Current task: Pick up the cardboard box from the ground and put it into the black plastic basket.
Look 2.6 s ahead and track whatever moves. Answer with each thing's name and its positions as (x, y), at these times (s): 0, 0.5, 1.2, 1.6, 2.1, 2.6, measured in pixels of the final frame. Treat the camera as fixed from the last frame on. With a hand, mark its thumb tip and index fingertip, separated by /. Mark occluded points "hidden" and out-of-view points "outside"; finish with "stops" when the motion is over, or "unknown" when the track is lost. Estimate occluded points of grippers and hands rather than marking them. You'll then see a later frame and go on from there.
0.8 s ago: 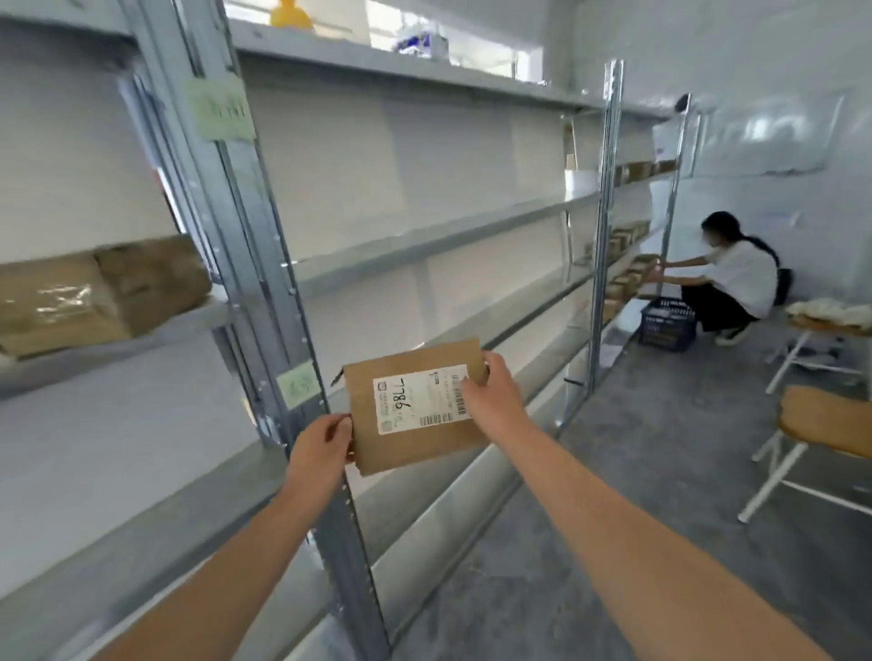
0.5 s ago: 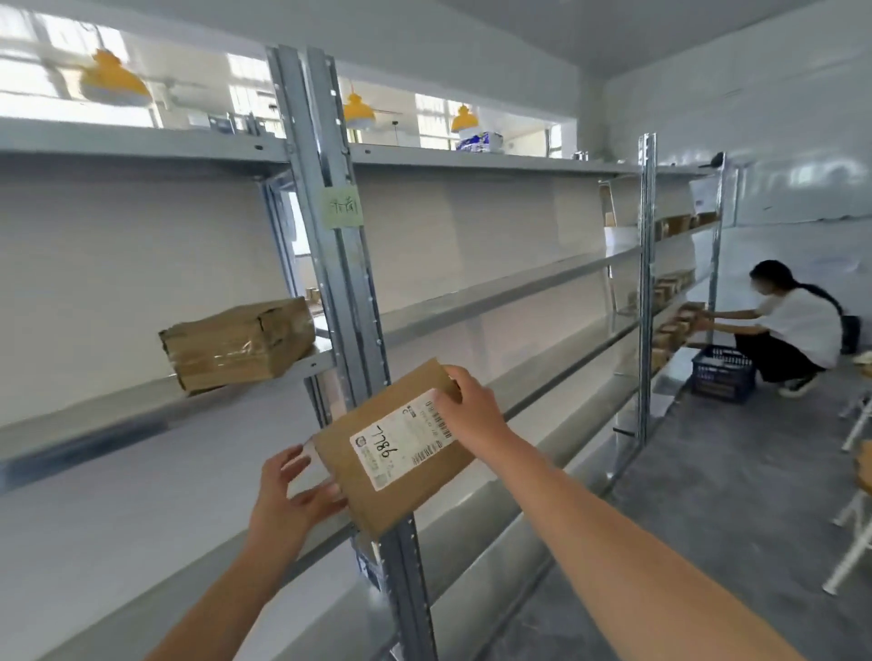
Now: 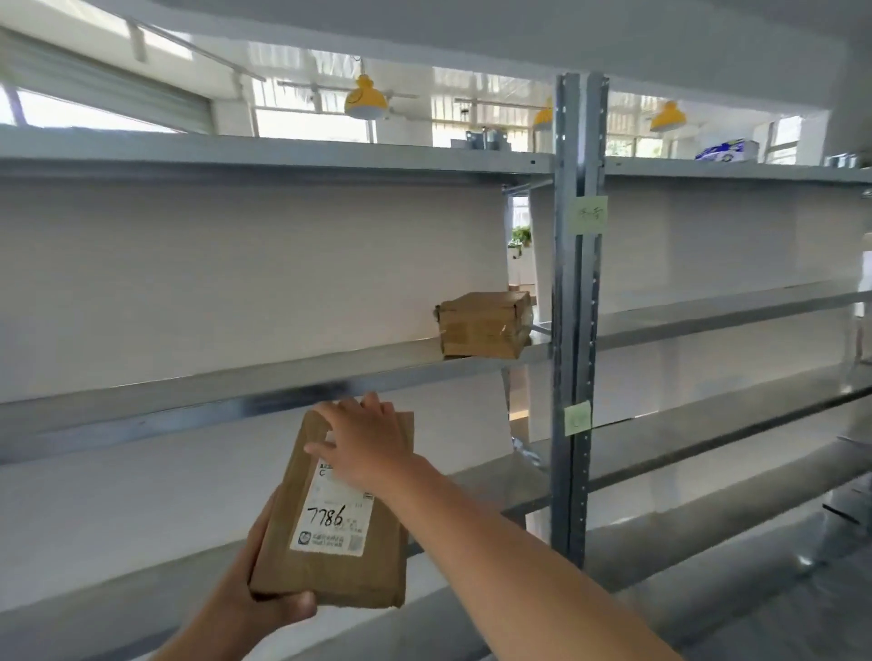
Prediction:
flat cardboard box with white label marked 7786: (337, 507) outside outside outside outside outside
left hand: (321, 615)/(308, 484) outside unknown
right hand: (307, 441)/(319, 408) outside outside outside outside outside

